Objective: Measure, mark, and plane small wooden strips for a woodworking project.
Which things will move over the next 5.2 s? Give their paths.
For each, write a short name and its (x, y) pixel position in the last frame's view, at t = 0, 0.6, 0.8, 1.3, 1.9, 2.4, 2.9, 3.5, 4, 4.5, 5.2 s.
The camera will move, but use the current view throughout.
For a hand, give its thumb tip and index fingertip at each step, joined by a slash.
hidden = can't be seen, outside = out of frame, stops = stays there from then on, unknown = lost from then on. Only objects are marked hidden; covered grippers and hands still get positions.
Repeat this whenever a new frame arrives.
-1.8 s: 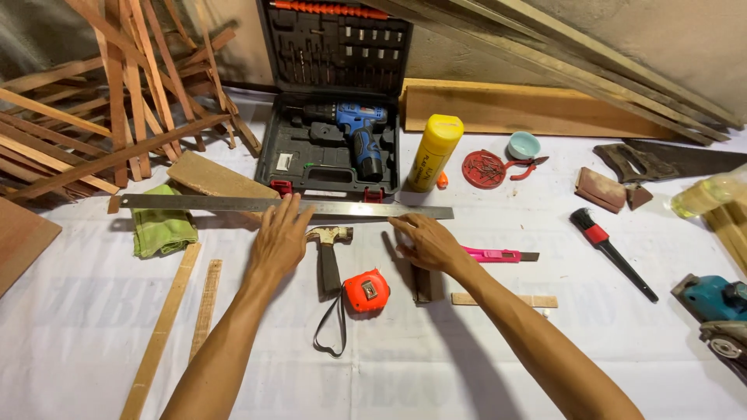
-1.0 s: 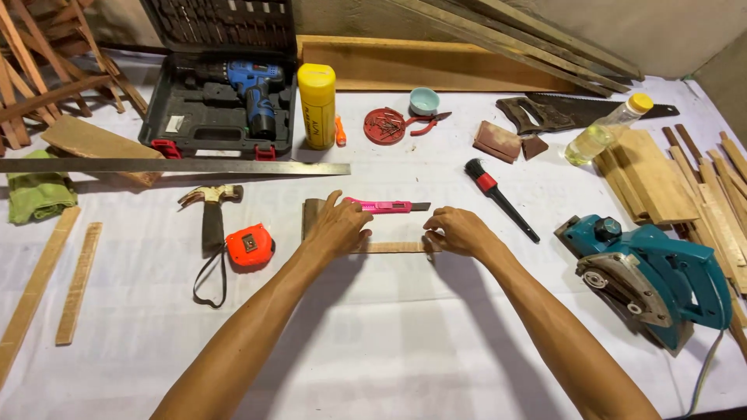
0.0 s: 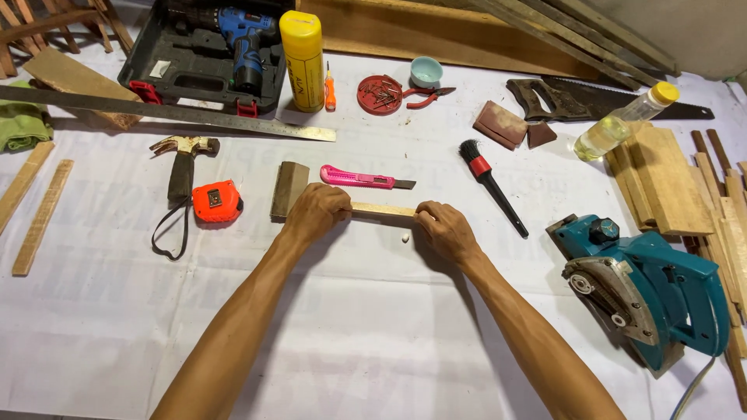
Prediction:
teal electric planer: (642, 288) (642, 288) (642, 288) (642, 288) (642, 288) (564, 258) (553, 278) (565, 279) (566, 243) (467, 208) (418, 201)
left hand: (345, 213)/(342, 213) (340, 216)/(340, 215) (345, 227)/(342, 217) (393, 214)/(409, 184) (527, 241)/(550, 229) (583, 223)/(595, 204) (606, 224)/(588, 211) (617, 233)/(588, 217) (621, 213)/(582, 196) (469, 187)/(435, 182) (383, 181)/(360, 179)
right hand: (420, 219)/(422, 220) (407, 227)/(408, 222) (414, 239)/(410, 222) (479, 242)/(488, 209) (598, 324)/(634, 295) (649, 269)/(690, 242) (658, 268)/(655, 268) (685, 284)/(682, 281) (701, 271)/(704, 271) (537, 224)/(552, 228) (431, 202)/(445, 195)

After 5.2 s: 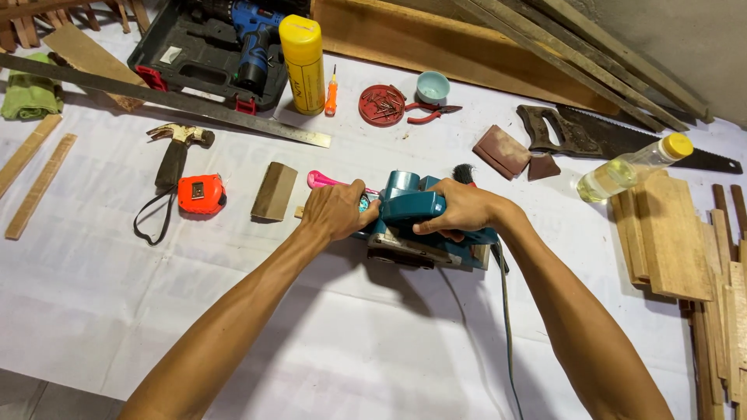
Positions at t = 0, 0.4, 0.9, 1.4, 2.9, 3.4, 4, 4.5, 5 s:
teal electric planer: (420, 222) (390, 221) (343, 211) (411, 218) (371, 223) (424, 240) (460, 259) (395, 232) (379, 233)
left hand: (377, 204)/(355, 198) (354, 205)/(335, 197) (310, 195)/(290, 193) (369, 192)/(348, 187) (326, 211)/(310, 195) (379, 209)/(357, 199) (410, 226)/(391, 208) (351, 208)/(328, 202) (338, 209)/(319, 200)
right hand: (420, 235)/(435, 229) (392, 230)/(404, 226) (342, 217)/(353, 214) (408, 225)/(428, 227) (359, 229)/(369, 225) (417, 235)/(437, 241) (451, 255)/(463, 257) (385, 227)/(403, 231) (371, 228)/(392, 233)

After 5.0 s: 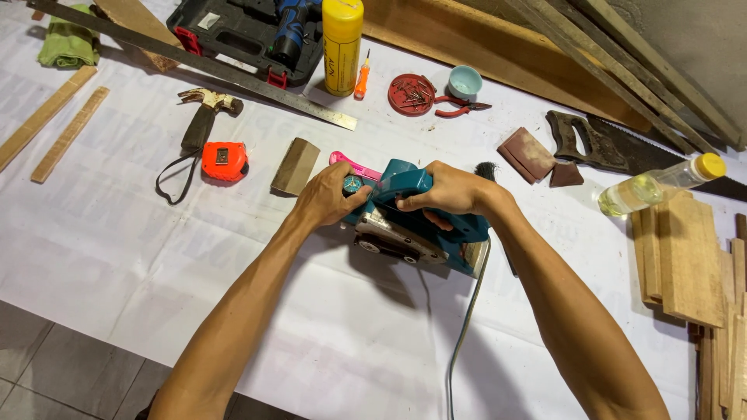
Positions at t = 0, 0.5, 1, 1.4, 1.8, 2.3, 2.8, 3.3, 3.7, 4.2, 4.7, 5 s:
teal electric planer: (411, 217) (485, 241) (491, 247) (469, 228) (435, 220) (396, 204) (405, 209) (496, 251) (486, 251) (430, 224) (392, 207) (389, 215)
left hand: (367, 191)/(349, 180) (451, 217)/(430, 203) (464, 224)/(442, 211) (434, 206)/(414, 192) (394, 197)/(376, 182) (348, 182)/(331, 169) (358, 184)/(341, 171) (466, 221)/(447, 205) (460, 226)/(441, 209) (385, 201)/(367, 184) (340, 184)/(326, 171) (346, 189)/(330, 174)
right hand: (402, 211)/(422, 219) (494, 248)/(512, 255) (510, 257)/(533, 266) (475, 236)/(495, 241) (434, 223)/(448, 227) (381, 204)/(390, 200) (389, 210)/(398, 210) (511, 258)/(521, 260) (506, 265)/(517, 266) (422, 229)/(442, 233) (369, 205)/(387, 205) (376, 218)/(388, 217)

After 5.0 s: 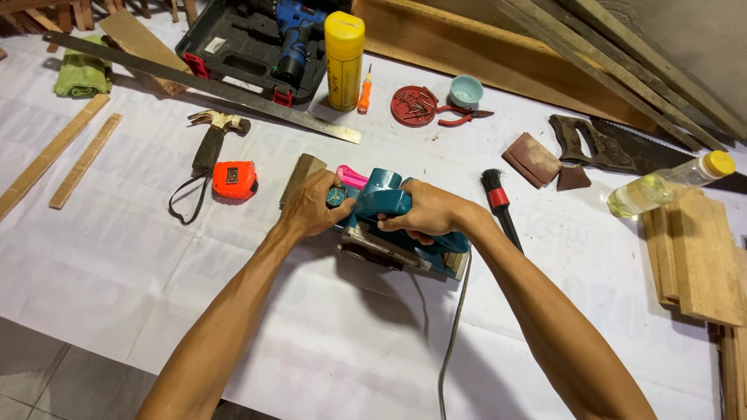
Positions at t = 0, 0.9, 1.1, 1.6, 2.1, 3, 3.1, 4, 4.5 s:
teal electric planer: (396, 224) (589, 319) (601, 338) (597, 341) (598, 344) (638, 362) stops
left hand: (352, 202)/(336, 188) (590, 279)/(571, 253) (609, 300)/(591, 273) (619, 302)/(602, 279) (615, 306)/(608, 271) (444, 285)/(451, 265) (412, 269)/(416, 251) (317, 214)/(319, 207) (322, 188)/(326, 194)
right hand: (383, 230)/(394, 228) (647, 340)/(663, 351) (669, 361)/(686, 373) (673, 360)/(688, 375) (678, 361)/(668, 347) (511, 290)/(516, 256) (470, 280)/(468, 248) (393, 233)/(388, 227) (399, 216)/(392, 211)

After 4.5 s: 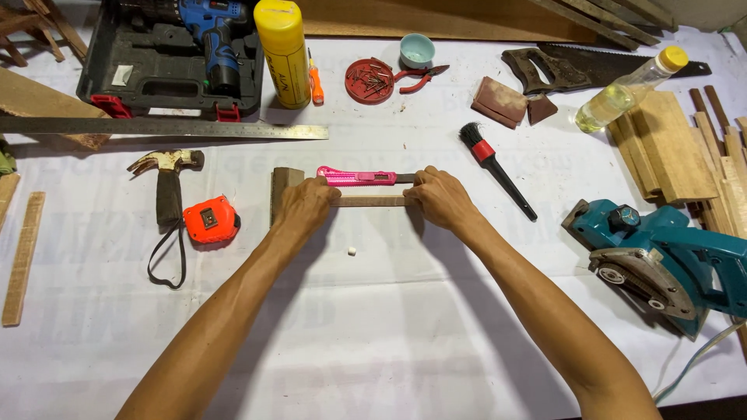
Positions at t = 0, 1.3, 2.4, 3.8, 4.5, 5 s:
short light wooden strip: (371, 201) (415, 211) (303, 256) (10, 245) (17, 239) (23, 233)
left hand: (327, 193)/(332, 198) (432, 211)/(426, 209) (314, 283)/(298, 264) (21, 251)/(11, 246) (37, 248)/(16, 240) (39, 244)/(17, 235)
right hand: (416, 197)/(406, 194) (479, 171)/(472, 161) (337, 213)/(339, 205) (64, 233)/(15, 189) (57, 232)/(25, 188) (66, 231)/(45, 184)

